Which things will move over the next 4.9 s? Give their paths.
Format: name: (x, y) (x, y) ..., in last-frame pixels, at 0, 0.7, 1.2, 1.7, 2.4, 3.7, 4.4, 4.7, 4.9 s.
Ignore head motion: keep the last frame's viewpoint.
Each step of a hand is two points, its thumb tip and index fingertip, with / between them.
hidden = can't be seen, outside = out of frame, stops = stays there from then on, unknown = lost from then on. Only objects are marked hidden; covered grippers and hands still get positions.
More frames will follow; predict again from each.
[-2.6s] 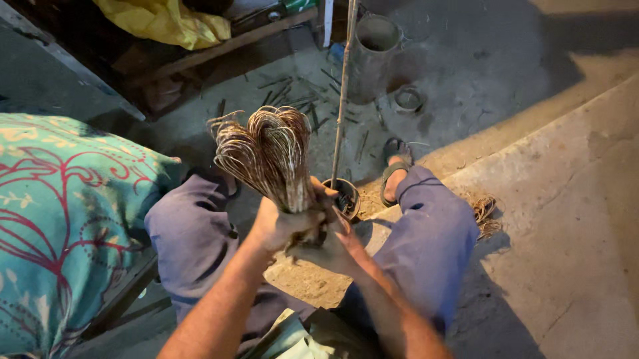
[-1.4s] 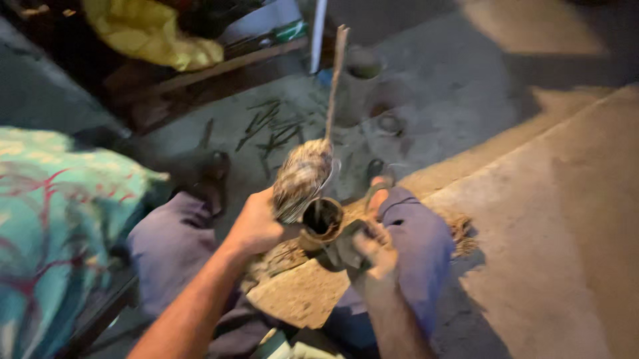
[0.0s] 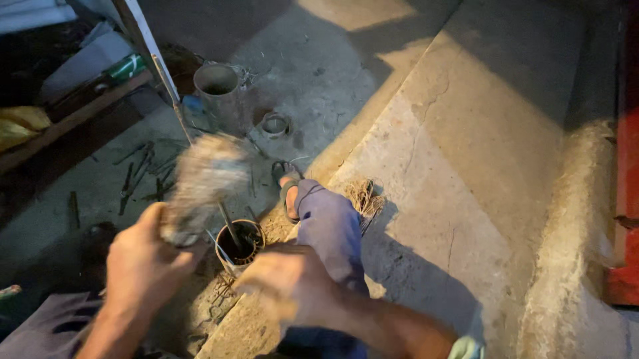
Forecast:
bundle of looped copper wire: (203, 189) (220, 226) (190, 252) (185, 247) (193, 245) (165, 268) (185, 249) (185, 251) (198, 241)
left hand: (204, 244)/(185, 219) (246, 260)/(239, 228) (163, 244)/(204, 240) (146, 236)/(193, 223) (161, 237)/(206, 236) (127, 251)/(158, 225) (185, 251)/(203, 243) (178, 246)/(199, 241) (202, 242)/(215, 241)
right hand: (264, 295)/(245, 286) (251, 233)/(244, 230) (221, 260)/(219, 254) (235, 263)/(233, 251) (238, 271)/(243, 269) (201, 250)/(176, 243) (224, 252)/(225, 251) (227, 267)/(214, 253) (234, 269)/(228, 258)

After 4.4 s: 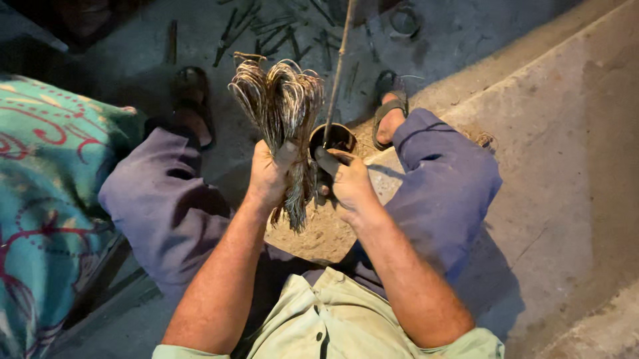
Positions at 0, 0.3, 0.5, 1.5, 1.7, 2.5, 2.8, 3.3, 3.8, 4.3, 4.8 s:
bundle of looped copper wire: (290, 138) (289, 140) (297, 132) (297, 145) (302, 146) (276, 140) (234, 121) (277, 109) (531, 174) (468, 174) (487, 167)
left hand: (292, 141)/(305, 137) (284, 131)/(301, 134) (304, 136)/(314, 139) (291, 130)/(316, 130) (306, 138)/(322, 139) (274, 133)/(290, 135) (213, 131)/(268, 123) (192, 140)/(237, 112) (177, 126)/(219, 118) (220, 134)/(240, 126) (203, 120)/(229, 112)
right hand: (317, 154)/(317, 153) (326, 175)/(322, 156) (328, 177)/(328, 165) (318, 176)/(326, 146) (315, 166)/(330, 154) (312, 152)/(314, 163) (261, 193)/(296, 143) (281, 194)/(305, 152) (473, 183)/(490, 182) (422, 187)/(430, 187) (470, 196)/(473, 200)

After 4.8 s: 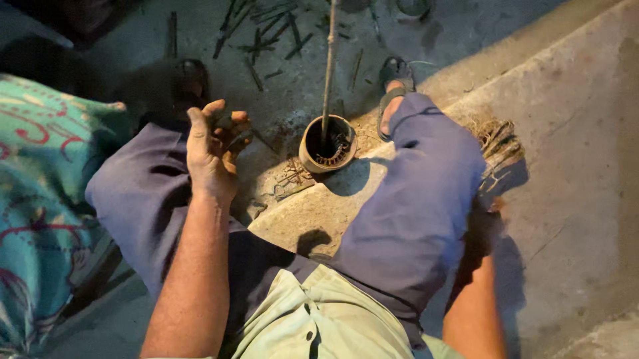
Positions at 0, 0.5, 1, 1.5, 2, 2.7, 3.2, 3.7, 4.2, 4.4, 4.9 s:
bundle of looped copper wire: (499, 160) (495, 140) stops
long forked metal rod: (330, 45) (330, 45) outside outside outside (496, 96) (429, 78) (433, 71) stops
left hand: (191, 115)/(221, 106) (237, 103)/(260, 103) (263, 101)/(283, 98) (253, 103)/(273, 101) (274, 124)/(278, 120) (303, 142)/(296, 138) (309, 148)/(295, 135) (303, 141)/(292, 132) (306, 139)/(294, 130) (304, 138)/(292, 128) (313, 143)/(299, 128)
right hand: (481, 190)/(484, 194) (393, 51)/(398, 45) (320, 69)/(322, 92) (418, 28)/(413, 44) outside (434, 157)/(438, 166) (437, 110)/(440, 114) (424, 159)/(426, 159) (436, 91)/(440, 80) (351, 120)/(348, 109) (337, 127)/(340, 87)

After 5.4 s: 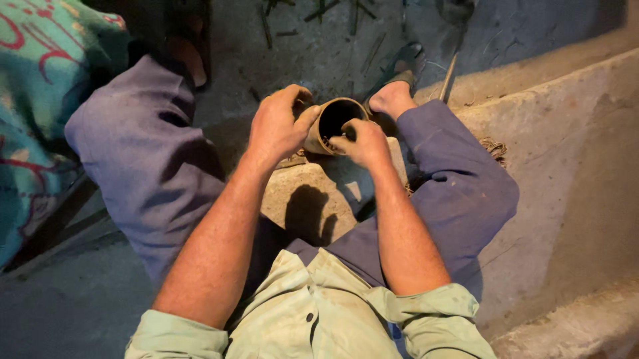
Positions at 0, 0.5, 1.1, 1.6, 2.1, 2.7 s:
cylindrical motor stator casing: (335, 127) (334, 123) (350, 115) (352, 117) stops
left hand: (318, 107)/(307, 95) (308, 103)/(296, 93) (296, 110)/(291, 111) (279, 97)/(283, 106) (310, 94)/(318, 104) (316, 101)/(315, 105)
right hand: (327, 138)/(341, 123) (310, 143)/(321, 134) (367, 104)/(377, 100) (373, 107)/(380, 103) (369, 112)/(381, 107) (360, 111)/(375, 111)

